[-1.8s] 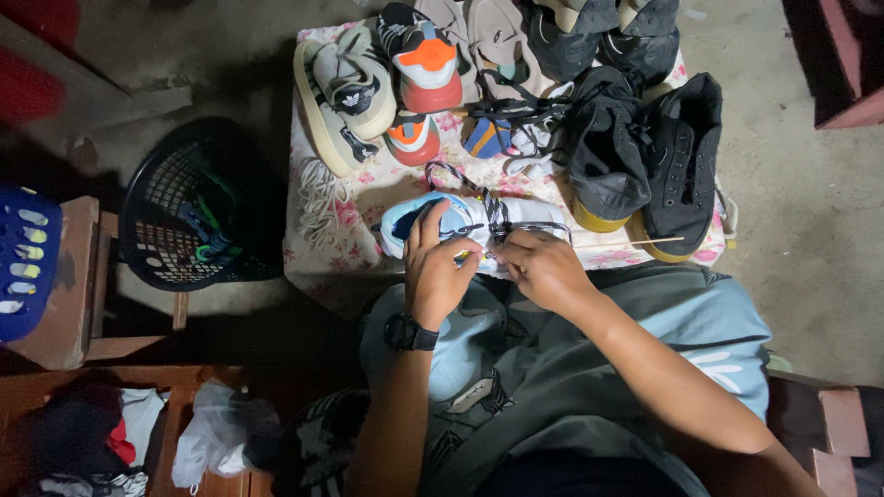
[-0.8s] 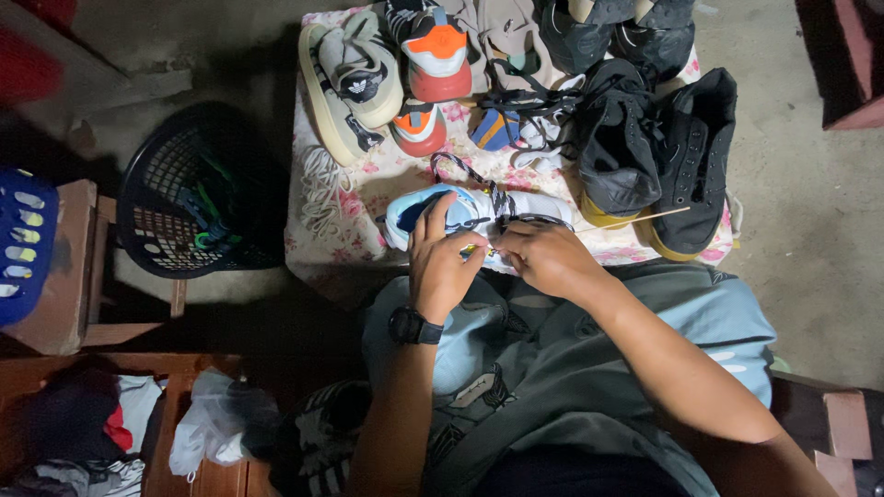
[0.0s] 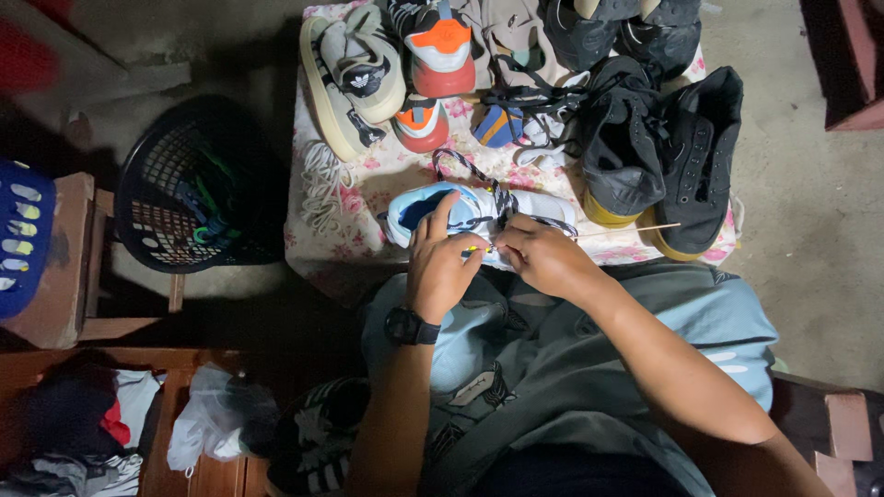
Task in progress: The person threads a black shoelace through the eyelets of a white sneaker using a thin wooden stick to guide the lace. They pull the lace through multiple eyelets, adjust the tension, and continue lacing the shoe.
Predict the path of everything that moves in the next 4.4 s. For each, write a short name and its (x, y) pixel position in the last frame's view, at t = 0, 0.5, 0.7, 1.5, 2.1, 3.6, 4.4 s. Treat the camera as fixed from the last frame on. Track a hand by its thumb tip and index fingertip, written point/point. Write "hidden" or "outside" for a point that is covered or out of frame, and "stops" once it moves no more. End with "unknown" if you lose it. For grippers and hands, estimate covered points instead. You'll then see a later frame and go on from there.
thin wooden stick: (586, 236) (589, 236) (585, 243) (584, 239) (583, 242) (578, 254) (586, 254)
right hand: (508, 255)/(499, 245) (512, 252)/(504, 244) (507, 250)/(503, 242) (515, 253)/(510, 242) (516, 255)/(504, 245) (519, 266)/(504, 247) (531, 268)/(515, 248)

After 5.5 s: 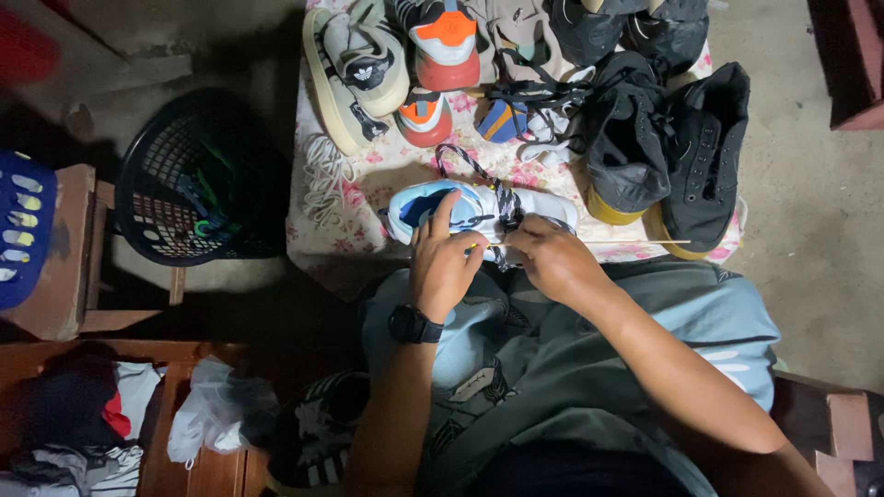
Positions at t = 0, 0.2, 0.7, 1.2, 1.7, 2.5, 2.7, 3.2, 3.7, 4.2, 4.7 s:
white and light blue sneaker: (479, 215) (479, 215) (478, 215) (479, 217) (479, 217) (479, 217) (481, 221) (476, 227) (469, 223) (467, 224) (464, 233)
thin wooden stick: (588, 243) (584, 243) (581, 247) (580, 253) (585, 258) (588, 255) (597, 259) (608, 251) (566, 234) (571, 231) (592, 264)
black shoelace with white pattern: (506, 204) (506, 204) (507, 204) (507, 204) (510, 207) (506, 209) (510, 211) (518, 220) (509, 219) (509, 223) (513, 235)
left hand: (479, 251)/(482, 243) (480, 248)/(481, 241) (478, 248)/(478, 241) (480, 252)/(476, 245) (478, 254)/(478, 244) (478, 253)/(477, 244) (473, 250)/(469, 242) (405, 227)/(400, 222) (334, 256)/(341, 244) (334, 260)/(341, 245) (210, 332)/(224, 307)
right hand: (525, 259)/(508, 243) (519, 253)/(506, 239) (508, 252)/(502, 244) (508, 250)/(503, 244) (519, 260)/(511, 247) (523, 259)/(518, 248) (527, 253)/(522, 242) (544, 256)/(533, 236) (543, 246)/(559, 222) (552, 238)/(556, 235) (534, 253)/(529, 219)

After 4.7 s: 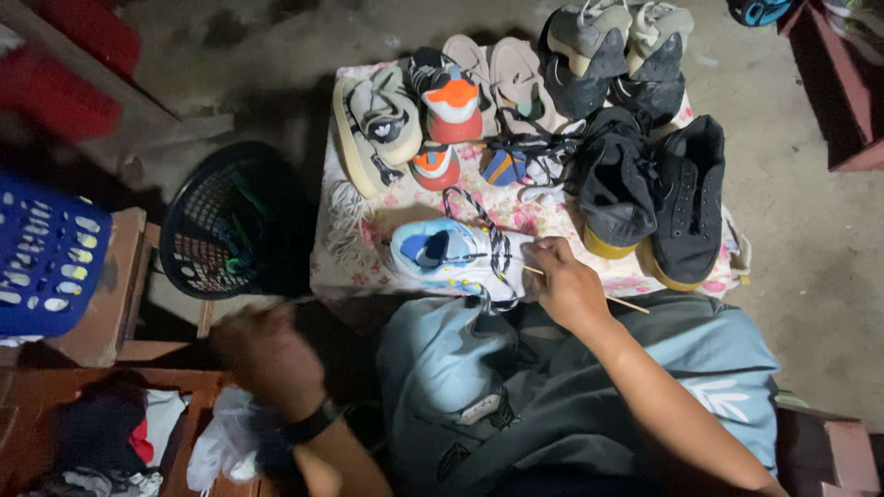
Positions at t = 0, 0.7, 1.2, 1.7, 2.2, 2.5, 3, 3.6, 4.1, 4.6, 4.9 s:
white and light blue sneaker: (467, 260) (468, 262) (483, 257) (497, 256) (506, 270) (514, 269) (541, 259) (543, 255) (543, 251) (542, 254) (538, 258)
thin wooden stick: (586, 289) (557, 261) (568, 247) (543, 306) (564, 290) (579, 287) (595, 290) (598, 295) (590, 301) (754, 289) (708, 275)
black shoelace with white pattern: (497, 253) (499, 252) (518, 238) (518, 238) (518, 238) (518, 238) (518, 238) (522, 226) (540, 224) (581, 235) (544, 228)
left hand: (237, 342)/(250, 322) (133, 417)/(136, 406) (465, 265)/(448, 249) (437, 248)/(425, 219) (488, 308)/(472, 314) (497, 296)/(489, 284) (502, 272)/(495, 248) (469, 244)/(474, 246) (535, 291)/(504, 241) (525, 289)/(503, 235) (523, 287)/(499, 238)
right hand: (532, 278)/(526, 247) (536, 262)/(539, 241) (548, 250)/(549, 230) (528, 306)/(530, 300) (540, 291)/(539, 287) (560, 286)/(556, 288) (573, 291)/(580, 263) (582, 291)/(587, 266) (565, 297)/(576, 269) (752, 242)/(753, 231) (779, 152)/(799, 125)

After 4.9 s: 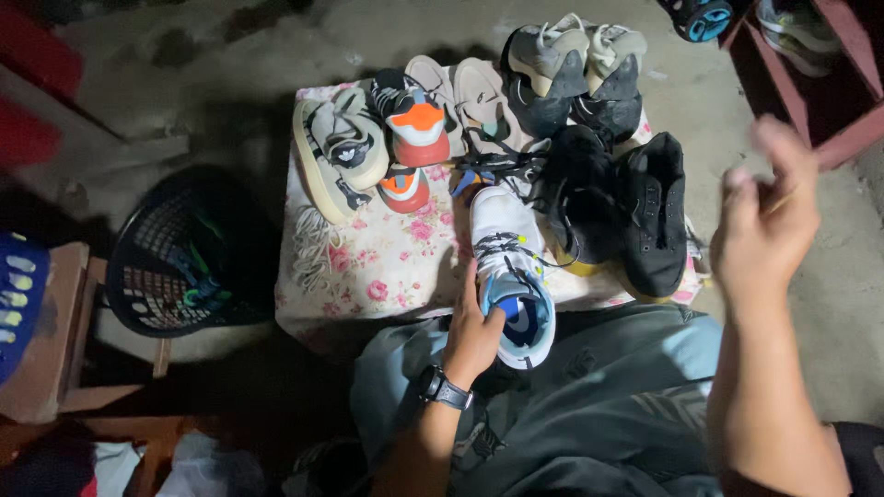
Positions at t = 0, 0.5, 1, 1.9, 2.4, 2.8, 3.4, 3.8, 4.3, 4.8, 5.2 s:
white and light blue sneaker: (511, 276) (514, 287) (481, 298) (477, 282) (471, 283) (473, 281) (466, 240) (477, 249) stops
thin wooden stick: (676, 288) (613, 271) (560, 256) (663, 243) (632, 206) (592, 169) (548, 260) (526, 305) (578, 318) (638, 287) (609, 296)
black shoelace with white pattern: (518, 250) (503, 258) (503, 258) (525, 243) (527, 240) (456, 268) (442, 257) (483, 277) (476, 271) (483, 281) (484, 281)
left hand: (499, 306)/(471, 257) (510, 318)/(493, 275) (481, 290)/(470, 266) (515, 312)/(509, 290) (512, 306)/(505, 292) (514, 306)/(511, 290) (483, 248)/(490, 232) (480, 279)/(487, 268) (527, 300)/(532, 283) (418, 264)/(421, 262) (549, 315)/(546, 296)
right hand: (736, 170)/(753, 145) (559, 313)/(557, 284) (512, 269)/(493, 251) (611, 216)/(618, 203) (627, 229)/(623, 207) (584, 182)/(583, 157) (557, 288)/(540, 266) (500, 312)/(502, 311) (548, 305)/(543, 299) (603, 306)/(588, 295) (551, 320)/(548, 316)

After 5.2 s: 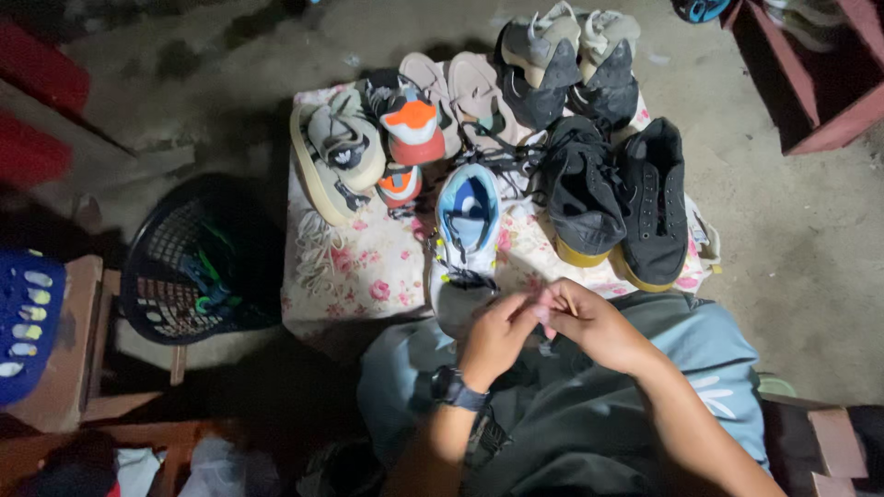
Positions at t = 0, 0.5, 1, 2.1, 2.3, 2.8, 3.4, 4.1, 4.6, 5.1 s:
white and light blue sneaker: (466, 251) (466, 251) (466, 251) (466, 251) (466, 251) (466, 251) (466, 251) (487, 258) (476, 267) (472, 260)
thin wooden stick: (601, 289) (568, 301) (559, 306) (564, 298) (558, 302) (556, 295) (582, 309) (600, 280) (578, 273) (556, 265)
black shoelace with white pattern: (472, 280) (472, 296) (464, 283) (465, 282) (464, 283) (462, 281) (462, 281) (514, 274) (522, 288) (513, 279)
left hand: (539, 311)/(536, 292) (428, 280)/(423, 269) (525, 310)/(521, 293) (531, 315)/(528, 298) (531, 314)/(525, 301) (516, 293)/(515, 293) (543, 280)/(543, 265) (446, 228)/(430, 213) (475, 280)/(466, 263) (476, 275)/(452, 251)
right hand: (542, 315)/(540, 312) (546, 316)/(539, 312) (536, 322)/(528, 317) (542, 305)/(536, 300) (538, 307)/(530, 295) (534, 298)/(527, 297) (566, 273)/(555, 282) (578, 273)/(571, 280) (582, 274)/(582, 273) (545, 266)/(541, 254)

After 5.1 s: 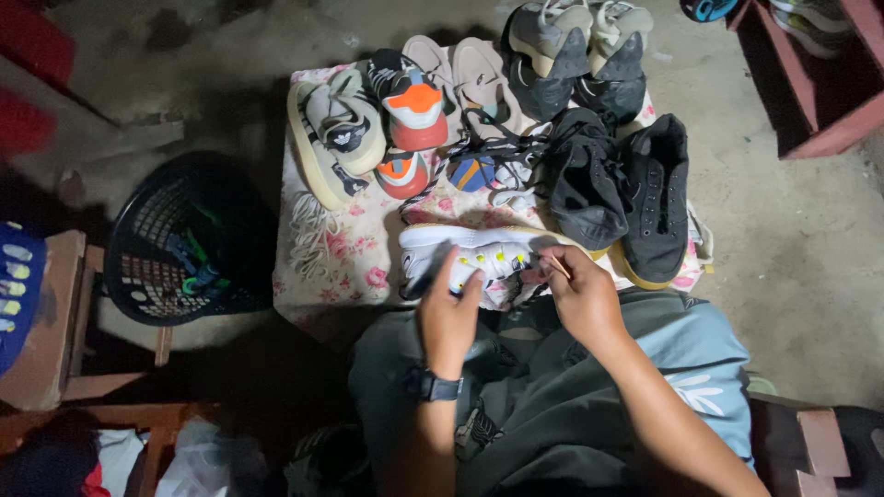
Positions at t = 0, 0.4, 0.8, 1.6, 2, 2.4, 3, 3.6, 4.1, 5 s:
thin wooden stick: (561, 266) (562, 253) (566, 252) (542, 233) (528, 238) (561, 238) (519, 215) (511, 204) (630, 213) (622, 200)
left hand: (480, 273)/(456, 249) (505, 255)/(499, 240) (491, 252)/(491, 244) (491, 251)/(489, 243) (490, 247)/(489, 239) (490, 248)/(488, 239) (499, 242)/(494, 231) (503, 239)/(499, 228) (501, 241)/(498, 229) (495, 247)/(497, 233)
right hand: (550, 266)/(546, 254) (547, 253)/(544, 249) (547, 250)/(546, 246) (525, 243)/(528, 238) (514, 242)/(517, 237) (513, 239)/(508, 225) (513, 234)/(510, 229) (523, 212)/(519, 218) (555, 242)/(537, 218) (544, 245)/(528, 227)

